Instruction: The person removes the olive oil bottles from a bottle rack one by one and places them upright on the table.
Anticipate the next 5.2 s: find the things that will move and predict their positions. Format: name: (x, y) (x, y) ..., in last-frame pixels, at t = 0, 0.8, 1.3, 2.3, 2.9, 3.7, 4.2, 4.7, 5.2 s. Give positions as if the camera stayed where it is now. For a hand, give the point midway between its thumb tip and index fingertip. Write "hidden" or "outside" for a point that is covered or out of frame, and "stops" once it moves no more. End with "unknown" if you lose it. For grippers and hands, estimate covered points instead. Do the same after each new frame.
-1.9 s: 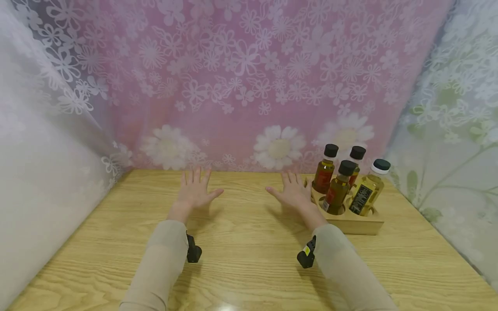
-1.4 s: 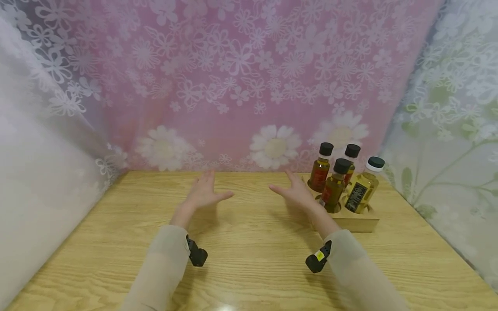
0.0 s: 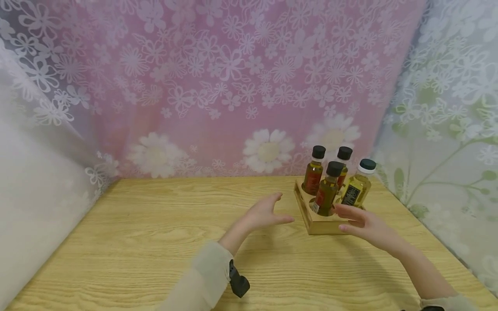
wooden four-hole bottle rack: (331, 213) (331, 213) (332, 213) (330, 212) (320, 212) (302, 213) stops
round olive oil bottle with red label: (327, 191) (327, 191) (327, 191) (325, 192) (314, 192) (295, 192) (291, 193) stops
round olive oil bottle with red label: (314, 172) (314, 172) (314, 172) (312, 173) (302, 173) (283, 174) (279, 173) (283, 172) (283, 172)
square olive oil bottle with black label: (356, 187) (356, 187) (356, 187) (354, 191) (342, 192) (322, 191) (318, 190) stops
round olive oil bottle with red label: (341, 170) (341, 170) (341, 170) (339, 172) (328, 172) (309, 172) (305, 172) stops
left hand: (293, 204) (310, 205) (314, 207) (316, 210) (305, 210) (287, 210) (283, 211) (282, 208) (291, 189)
right hand: (342, 215) (372, 212) (362, 211) (360, 210) (351, 209) (332, 208) (326, 208) (328, 208) (331, 210)

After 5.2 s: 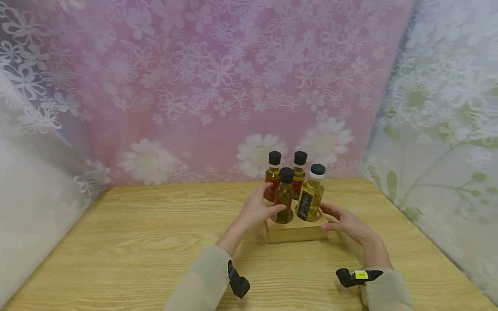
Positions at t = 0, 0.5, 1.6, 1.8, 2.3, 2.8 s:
round olive oil bottle with red label: (284, 196) (284, 197) (271, 176) (257, 173) (218, 173) (198, 178)
left hand: (284, 193) (292, 192) (281, 170) (269, 167) (227, 164) (205, 171)

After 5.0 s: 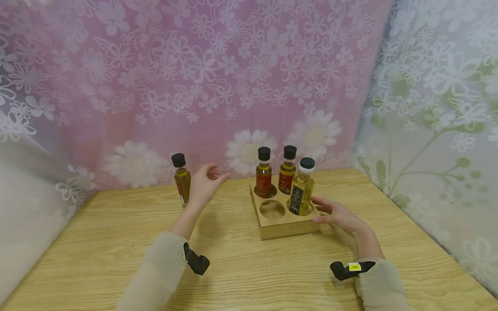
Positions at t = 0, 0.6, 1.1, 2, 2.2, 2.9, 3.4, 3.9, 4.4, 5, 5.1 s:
round olive oil bottle with red label: (264, 174) (264, 174) (264, 174) (264, 175) (263, 174) (253, 161) (231, 165) (219, 175) (219, 180) stops
left hand: (230, 170) (255, 165) (266, 168) (271, 170) (271, 169) (260, 152) (239, 155) (227, 168) (226, 171) (223, 171) (222, 170)

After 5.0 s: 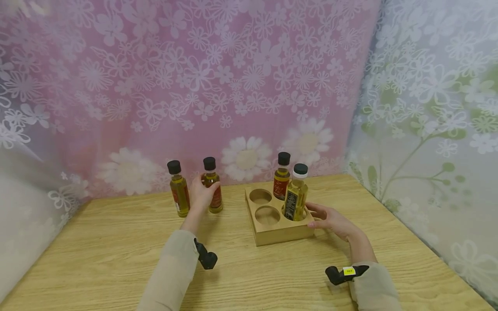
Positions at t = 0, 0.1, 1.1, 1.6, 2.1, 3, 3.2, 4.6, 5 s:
square olive oil bottle with black label: (296, 194) (296, 194) (296, 194) (296, 194) (296, 194) (295, 194) (295, 192) (227, 185) (203, 189)
left hand: (218, 176) (217, 176) (254, 179) (277, 182) (296, 186) (301, 187) (301, 184) (234, 176) (210, 180)

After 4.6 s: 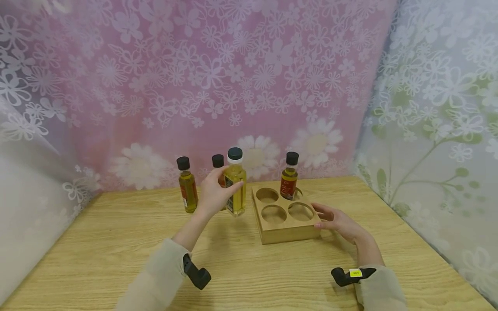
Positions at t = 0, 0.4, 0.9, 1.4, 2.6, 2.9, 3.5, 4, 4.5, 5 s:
square olive oil bottle with black label: (236, 183) (212, 186) (193, 195) (177, 203) (180, 206) stops
left hand: (242, 174) (218, 178) (198, 184) (183, 190) (178, 195) (175, 196) (218, 195) (254, 186) (273, 175) (284, 170)

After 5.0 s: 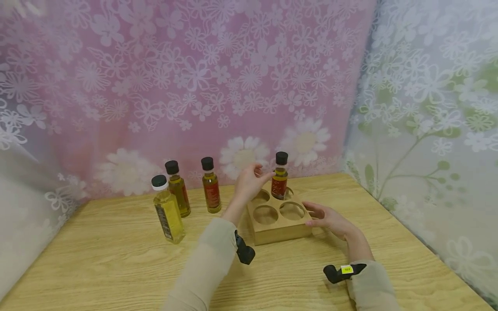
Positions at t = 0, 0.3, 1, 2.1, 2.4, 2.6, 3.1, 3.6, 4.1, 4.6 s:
round olive oil bottle with red label: (279, 177) (279, 177) (280, 178) (279, 175) (276, 169) (272, 166) (250, 165) (223, 175) (215, 192) (210, 203)
left hand: (274, 170) (279, 169) (287, 170) (287, 167) (285, 158) (280, 156) (257, 155) (230, 166) (221, 181) (217, 192)

